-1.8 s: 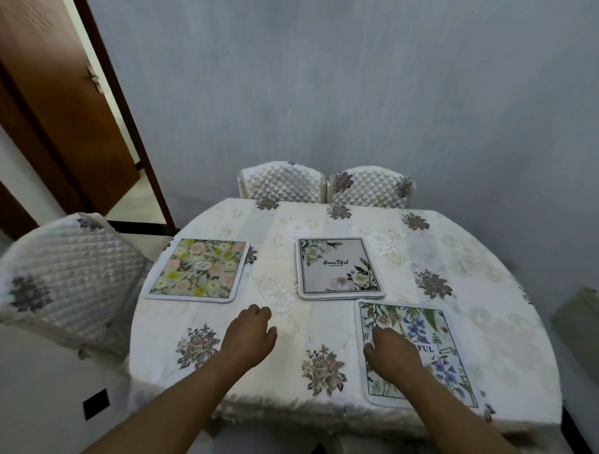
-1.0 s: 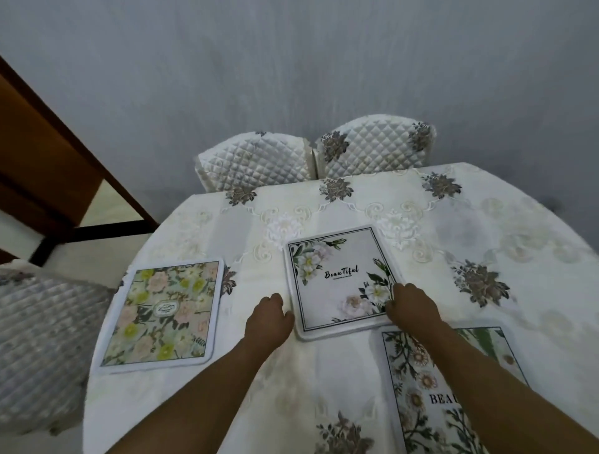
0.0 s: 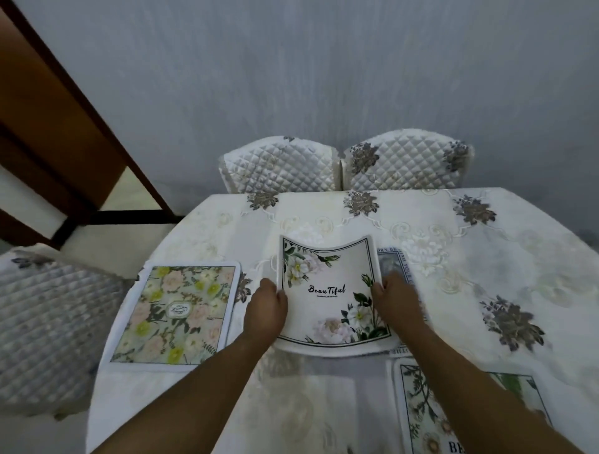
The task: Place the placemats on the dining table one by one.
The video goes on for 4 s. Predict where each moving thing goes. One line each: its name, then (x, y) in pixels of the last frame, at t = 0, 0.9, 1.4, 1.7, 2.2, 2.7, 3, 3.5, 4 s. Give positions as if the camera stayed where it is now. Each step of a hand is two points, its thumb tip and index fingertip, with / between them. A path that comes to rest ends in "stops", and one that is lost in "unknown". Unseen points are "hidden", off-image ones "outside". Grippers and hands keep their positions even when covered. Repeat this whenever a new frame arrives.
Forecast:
white floral "Beautiful" placemat: (330, 296) outside outside outside outside outside outside (2, 137) (96, 128)
left hand: (279, 290)/(273, 295) outside outside outside outside outside outside outside (89, 104)/(86, 108)
right hand: (378, 284)/(384, 291) outside outside outside outside outside outside (4, 138)/outside (92, 140)/(87, 145)

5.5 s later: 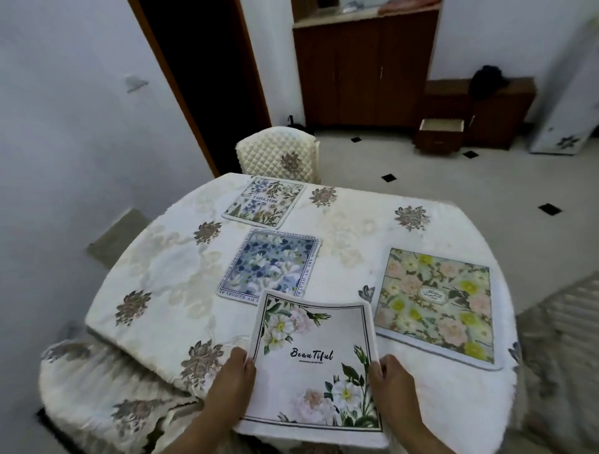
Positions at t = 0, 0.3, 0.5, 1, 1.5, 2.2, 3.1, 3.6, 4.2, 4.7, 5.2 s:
white floral "Beautiful" placemat: (313, 365) (295, 378) (290, 384) (301, 371) (303, 373) (306, 368) stops
left hand: (250, 359)/(246, 369) (241, 359)/(238, 360) (237, 363)/(230, 367) (248, 351)/(242, 356) (284, 321)/(280, 307) (296, 321)/(296, 297) (268, 381)/(274, 352) (254, 380)/(260, 353) (221, 325)/(219, 319) (185, 284)/(184, 279) (205, 247)/(205, 245)
right hand: (375, 363)/(382, 381) (350, 400)/(352, 418) (339, 410)/(338, 427) (348, 398)/(345, 414) (337, 368)/(354, 360) (349, 347)/(366, 326) (276, 400)/(291, 371) (320, 403)/(343, 392) (291, 356)/(295, 357) (264, 310)/(269, 309) (263, 284)/(259, 283)

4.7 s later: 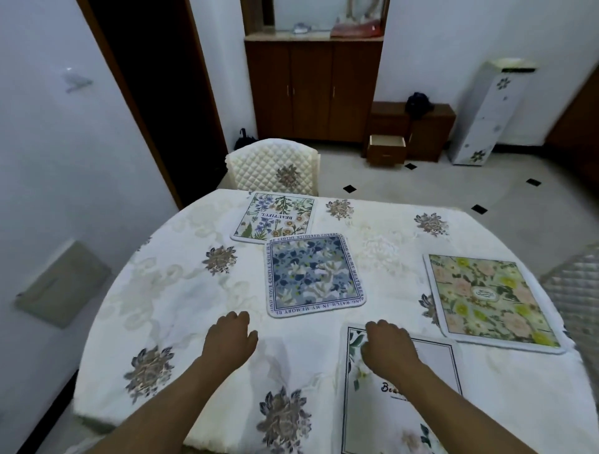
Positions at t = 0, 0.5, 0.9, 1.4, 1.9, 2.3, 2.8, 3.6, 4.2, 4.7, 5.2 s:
blue floral placemat with text border: (312, 272) (312, 272) (306, 275) (306, 275) (243, 302) (219, 343) (224, 351) stops
left hand: (255, 329)/(245, 323) (247, 278)/(243, 276) (264, 274)/(257, 274) (268, 268)/(264, 273) (191, 285)/(187, 295) (168, 322)/(161, 335) (187, 376)/(186, 351) (180, 381)/(181, 353) (220, 302)/(222, 284) (189, 349)/(187, 321) (172, 333)/(180, 317)
right hand: (368, 341)/(370, 339) (339, 311)/(341, 310) (346, 285)/(355, 283) (348, 267)/(348, 277) (291, 305)/(293, 319) (261, 354)/(264, 370) (211, 378)/(231, 365) (229, 387)/(252, 363) (228, 307)/(241, 288) (243, 364)/(265, 341) (236, 356)/(249, 356)

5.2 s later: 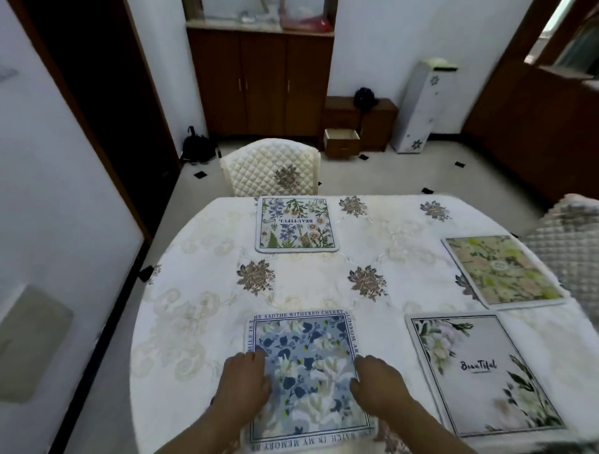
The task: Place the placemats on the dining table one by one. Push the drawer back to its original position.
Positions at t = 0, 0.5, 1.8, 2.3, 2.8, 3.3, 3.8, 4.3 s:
left hand: (268, 371)/(263, 351) (345, 335)/(332, 328) outside outside outside outside outside outside
right hand: (353, 377)/(359, 373) (429, 358)/(440, 358) outside outside outside outside outside outside

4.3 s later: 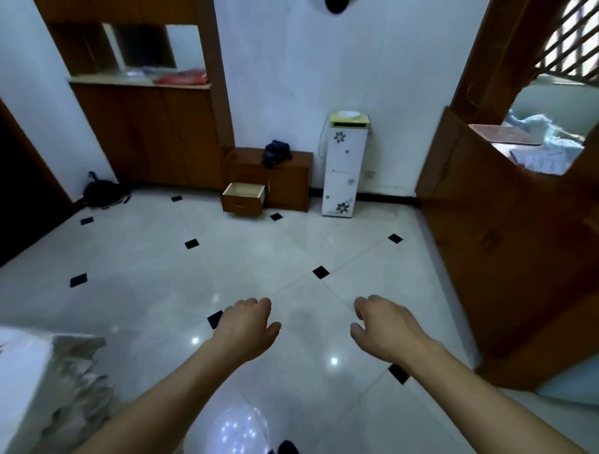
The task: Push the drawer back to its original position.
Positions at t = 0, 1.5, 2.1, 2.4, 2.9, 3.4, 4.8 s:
left hand: (279, 319)/(264, 314) (225, 132)/(220, 134) (218, 117)/(213, 118) (215, 115)/(212, 116) (221, 140)/(220, 140) (230, 183)/(228, 186) (239, 187)/(239, 187)
right hand: (353, 319)/(364, 316) (253, 129)/(257, 129) (236, 115)/(239, 117) (232, 112)/(233, 113) (232, 139)/(234, 141) (241, 183)/(241, 184) (256, 188)/(256, 191)

